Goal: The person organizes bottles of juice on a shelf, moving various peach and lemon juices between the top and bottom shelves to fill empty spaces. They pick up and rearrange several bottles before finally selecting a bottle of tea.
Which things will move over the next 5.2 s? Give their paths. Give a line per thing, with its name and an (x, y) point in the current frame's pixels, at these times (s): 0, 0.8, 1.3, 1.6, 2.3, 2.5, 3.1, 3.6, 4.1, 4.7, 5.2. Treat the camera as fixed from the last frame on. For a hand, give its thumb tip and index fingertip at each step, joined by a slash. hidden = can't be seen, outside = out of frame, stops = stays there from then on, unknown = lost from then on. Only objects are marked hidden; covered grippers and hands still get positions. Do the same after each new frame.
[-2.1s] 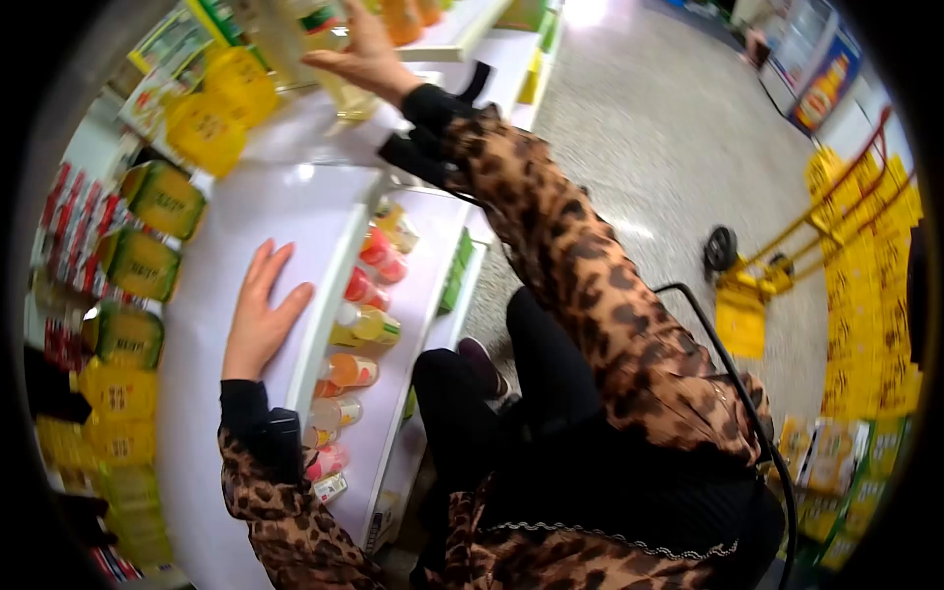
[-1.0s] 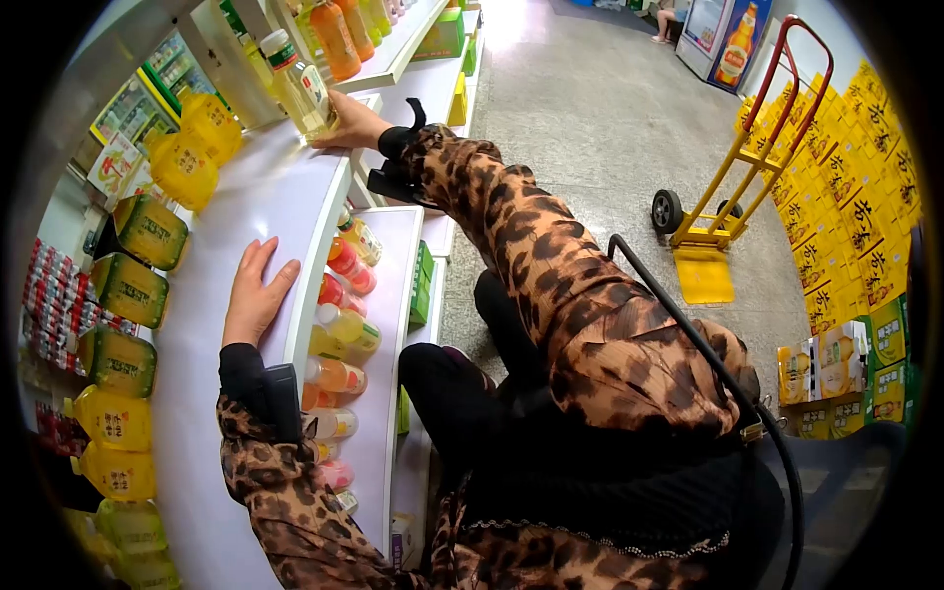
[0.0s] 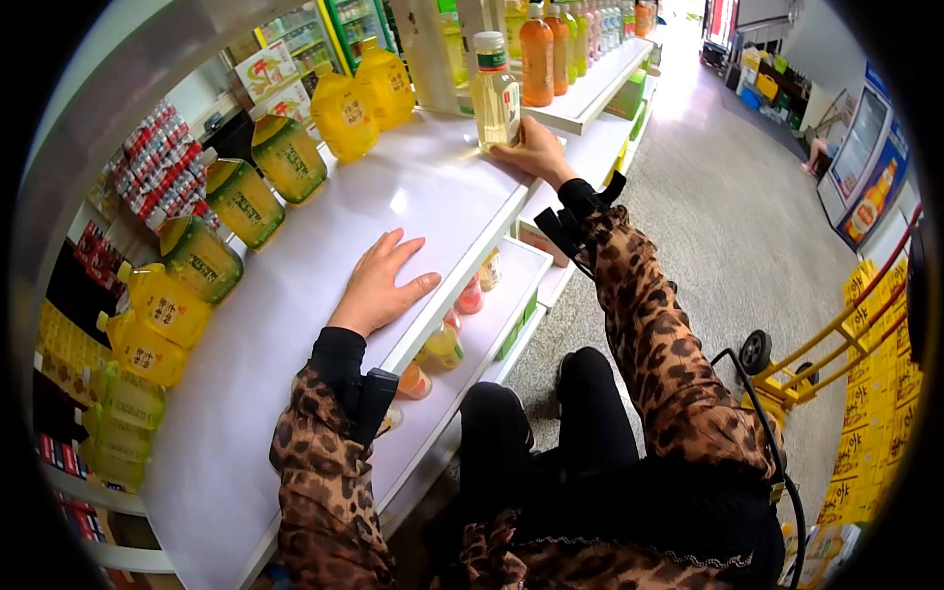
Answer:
pale yellow tea bottle with white cap and green neck band: (496, 94) (486, 87) (483, 88) (476, 91) (489, 108) stops
pale yellow tea bottle with white cap and green neck band: (488, 270) (488, 270) (488, 270) (488, 270) (488, 270) (488, 270) (493, 266) (519, 273) (608, 193) (450, 122) (443, 116)
right hand: (496, 145)/(521, 129) (489, 140)/(510, 118) (489, 140)/(507, 119) (488, 143)/(504, 118) (541, 166)/(541, 144) (530, 238)/(549, 209) (485, 273)/(496, 244) (514, 288)/(528, 265) (578, 220)/(601, 196) (455, 152)/(471, 125) (447, 146)/(458, 119)

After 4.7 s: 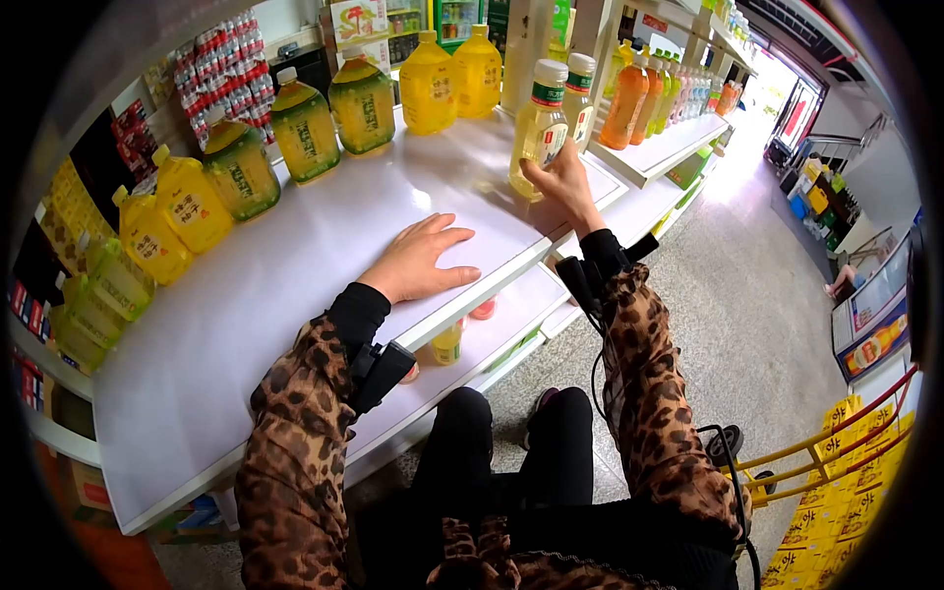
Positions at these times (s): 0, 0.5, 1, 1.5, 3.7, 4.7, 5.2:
right hand: (530, 161)/(552, 142) (525, 152)/(542, 132) (517, 162)/(535, 139) stops

